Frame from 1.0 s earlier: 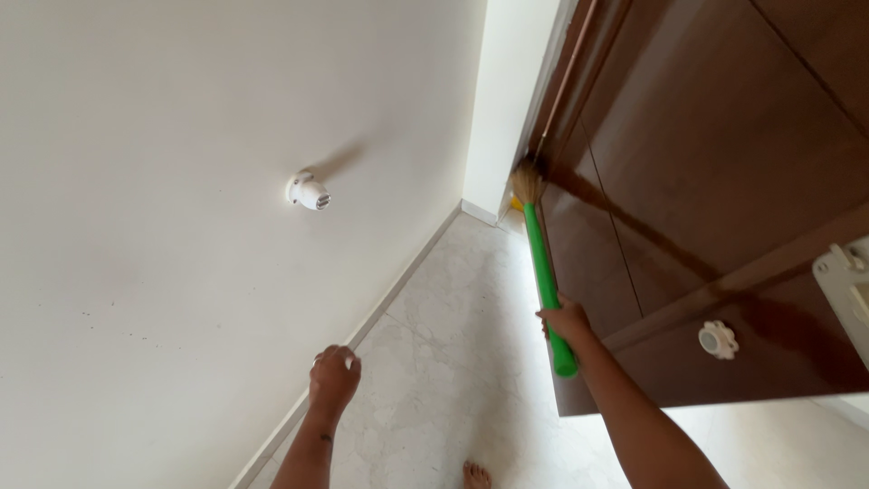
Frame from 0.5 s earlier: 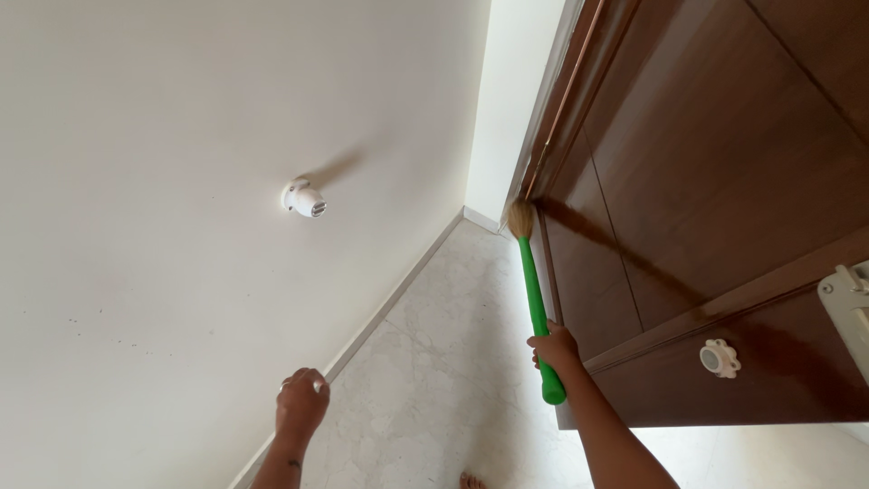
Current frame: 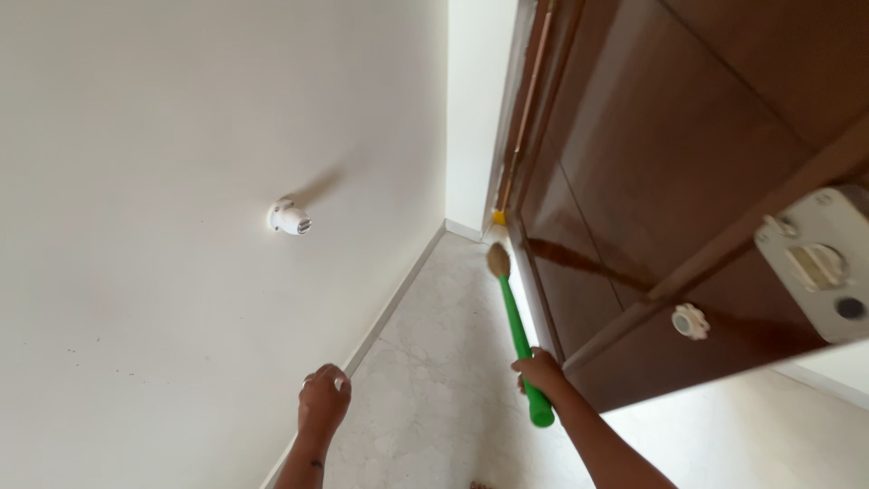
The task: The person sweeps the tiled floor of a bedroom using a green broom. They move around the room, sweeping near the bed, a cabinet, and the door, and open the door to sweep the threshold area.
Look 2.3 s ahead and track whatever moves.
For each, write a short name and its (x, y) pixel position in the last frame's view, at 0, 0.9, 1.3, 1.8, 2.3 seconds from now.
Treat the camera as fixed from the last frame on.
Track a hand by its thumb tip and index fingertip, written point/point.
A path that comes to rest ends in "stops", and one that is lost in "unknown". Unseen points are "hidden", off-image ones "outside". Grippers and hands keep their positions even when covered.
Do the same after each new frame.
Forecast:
green-handled broom: (517, 330) (500, 376) (511, 384) (473, 428) (398, 475)
brown wooden door: (652, 211) (652, 211) (702, 177) (689, 189) (634, 183)
left hand: (344, 382)/(343, 383) (499, 383)/(495, 362) (511, 318)/(488, 317) (445, 370)/(435, 367) (361, 384)/(352, 385)
right hand: (513, 364)/(520, 358) (801, 304)/(861, 295) outside outside (856, 267)/outside

